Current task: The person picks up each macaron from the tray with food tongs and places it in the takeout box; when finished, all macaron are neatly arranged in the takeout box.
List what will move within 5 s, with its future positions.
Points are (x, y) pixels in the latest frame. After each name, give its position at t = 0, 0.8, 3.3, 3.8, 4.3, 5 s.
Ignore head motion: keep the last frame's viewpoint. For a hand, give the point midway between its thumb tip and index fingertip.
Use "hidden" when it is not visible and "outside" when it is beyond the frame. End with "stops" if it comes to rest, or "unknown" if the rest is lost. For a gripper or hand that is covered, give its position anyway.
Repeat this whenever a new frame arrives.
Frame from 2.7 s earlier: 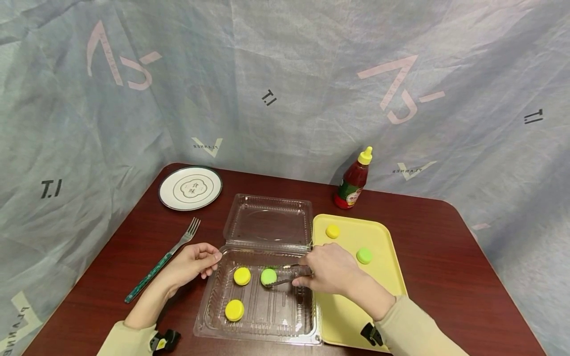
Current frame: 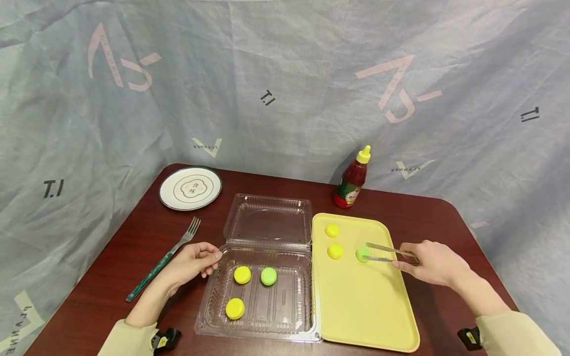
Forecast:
metal food tongs: (390, 254) (390, 256) (337, 257) (322, 268) (304, 284) (295, 296)
green macaron: (363, 254) (363, 253) (308, 259) (291, 271) (275, 290) (267, 305)
right hand: (399, 261) (398, 264) (352, 266) (336, 276) (320, 288) (309, 300)

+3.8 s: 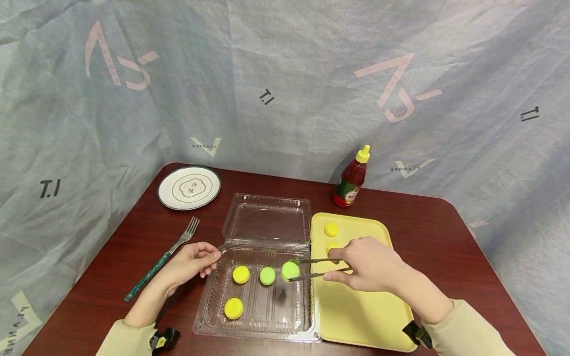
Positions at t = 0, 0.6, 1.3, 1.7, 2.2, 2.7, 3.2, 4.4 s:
metal food tongs: (321, 268) (303, 284) (294, 296) (292, 298) (292, 299) (291, 299) (290, 298) (301, 278)
green macaron: (290, 271) (274, 290) (266, 305) (265, 307) stops
right hand: (335, 276) (319, 288) (308, 300) (307, 303) (307, 303) (305, 303) (304, 303) (312, 284)

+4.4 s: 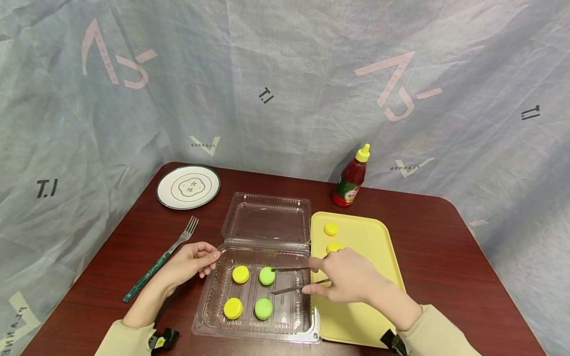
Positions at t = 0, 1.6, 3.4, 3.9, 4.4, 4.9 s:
metal food tongs: (301, 278) (352, 244) (359, 251) (359, 250) (361, 247) (356, 242)
right hand: (312, 283) (360, 250) (372, 259) (373, 258) (373, 255) (367, 248)

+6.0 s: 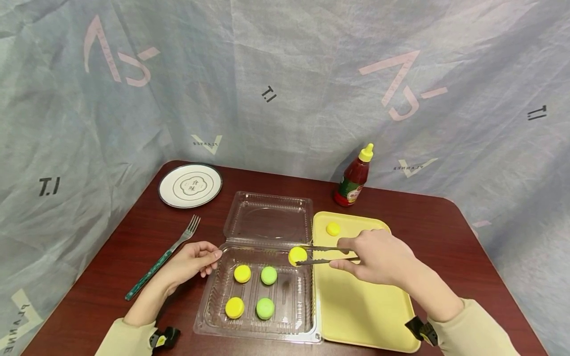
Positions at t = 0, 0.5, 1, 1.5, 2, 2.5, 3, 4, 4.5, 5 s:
metal food tongs: (327, 254) (323, 264) (319, 269) (317, 270) (315, 271) (310, 272) (309, 272) (316, 265) (333, 239) (346, 224)
yellow macaron: (297, 256) (294, 267) (291, 272) (291, 273) (292, 274) stops
right hand: (343, 263) (338, 274) (334, 277) (331, 278) (329, 278) (326, 278) (325, 278) (328, 271) (345, 249) (355, 230)

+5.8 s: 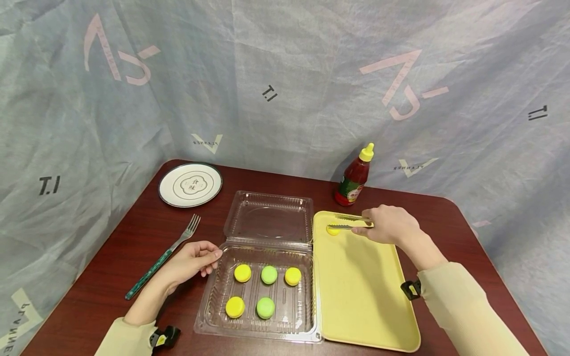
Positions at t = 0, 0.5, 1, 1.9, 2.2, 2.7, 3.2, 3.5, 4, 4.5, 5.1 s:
metal food tongs: (353, 222) (354, 225) (353, 224) (355, 226) (356, 226) (348, 229) (336, 239) (329, 248) (321, 266) (318, 282) (315, 298)
yellow macaron: (333, 228) (333, 228) (334, 228) (335, 227) (335, 227) (325, 231) (310, 241) (303, 252) (295, 271) (294, 289) (292, 304)
right hand: (361, 226) (364, 234) (364, 234) (363, 230) (366, 232) (367, 237) (355, 249) (349, 258) (339, 274) (334, 290) (330, 303)

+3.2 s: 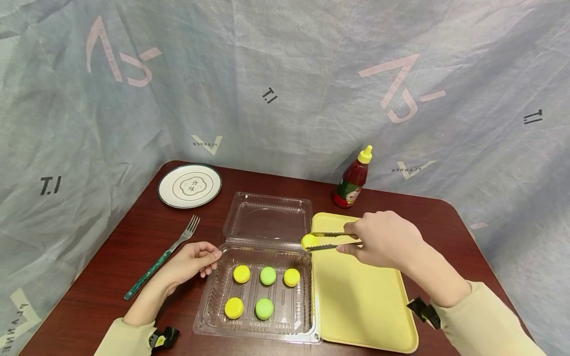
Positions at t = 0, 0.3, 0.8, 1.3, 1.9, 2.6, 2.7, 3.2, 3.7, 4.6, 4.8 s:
metal food tongs: (335, 240) (328, 249) (320, 267) (316, 283) (314, 299) (310, 302) (310, 302) (310, 301) (315, 299) (339, 265) (349, 255)
yellow macaron: (309, 242) (302, 252) (294, 272) (292, 289) (291, 305) (290, 310) stops
right hand: (354, 250) (347, 259) (338, 275) (333, 290) (328, 304) (326, 308) (326, 308) (325, 306) (329, 304) (347, 274) (356, 264)

